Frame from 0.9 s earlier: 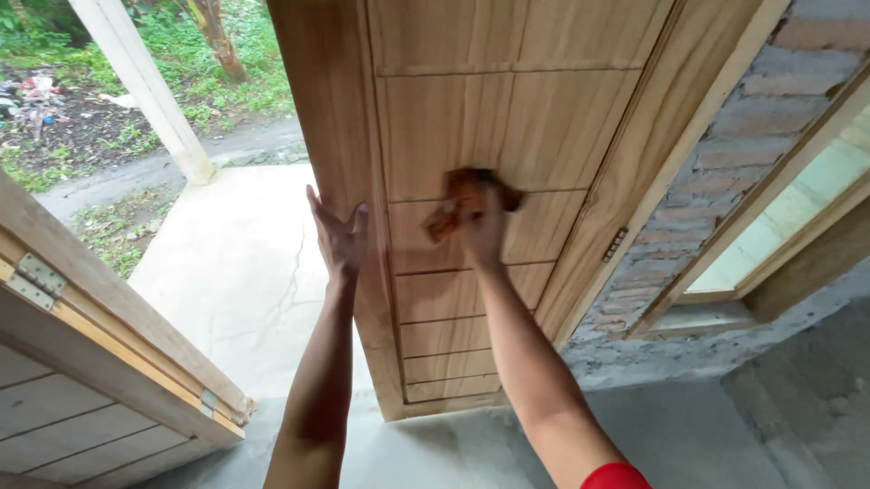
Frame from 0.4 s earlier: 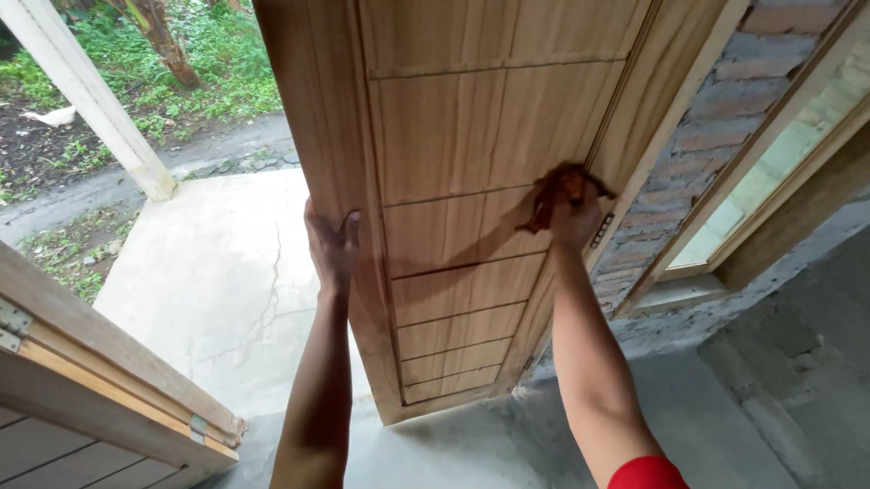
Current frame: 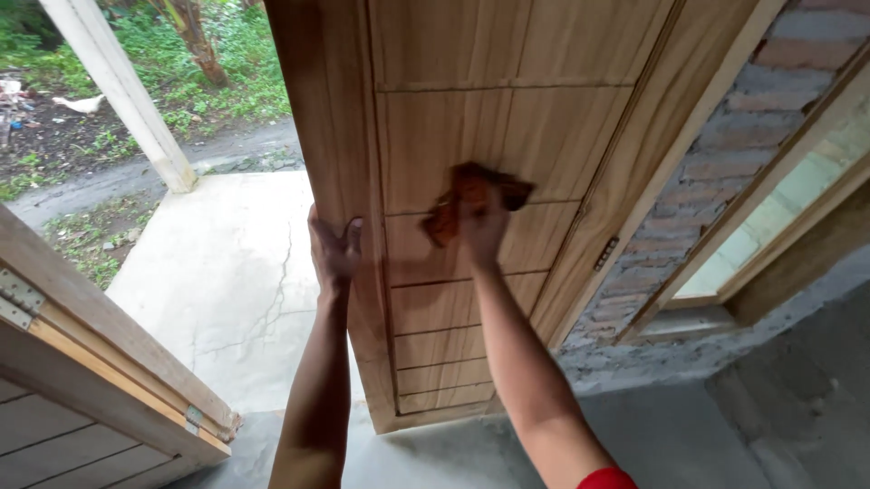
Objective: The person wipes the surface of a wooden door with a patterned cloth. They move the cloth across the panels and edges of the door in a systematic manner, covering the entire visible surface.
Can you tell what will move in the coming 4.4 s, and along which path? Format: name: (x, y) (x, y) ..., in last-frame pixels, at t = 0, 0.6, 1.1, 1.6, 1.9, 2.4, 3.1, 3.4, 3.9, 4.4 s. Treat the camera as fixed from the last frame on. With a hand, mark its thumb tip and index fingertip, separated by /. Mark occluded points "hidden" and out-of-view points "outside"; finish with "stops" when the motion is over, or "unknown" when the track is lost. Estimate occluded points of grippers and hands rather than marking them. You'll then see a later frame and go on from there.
orange and dark brown patterned cloth: (472, 198) (584, 128) (396, 127) (612, 133) (489, 166) (536, 169) (387, 140) (373, 177) (394, 22) (390, 70)
left hand: (362, 219)/(320, 199) (351, 211)/(313, 195) (384, 209)/(343, 191) (388, 212)/(347, 193) (385, 211)/(343, 193) (383, 210)/(343, 193) (364, 208)/(344, 190) (354, 138)/(353, 150) (365, 137)/(371, 144) (351, 154)/(379, 147)
right hand: (460, 203)/(471, 189) (568, 144)/(609, 110) (399, 130)/(404, 106) (610, 124)/(622, 117) (478, 177)/(503, 166) (550, 182)/(542, 166) (402, 113)/(398, 137) (373, 165)/(378, 136) (372, 2)/outside (360, 77)/(364, 28)

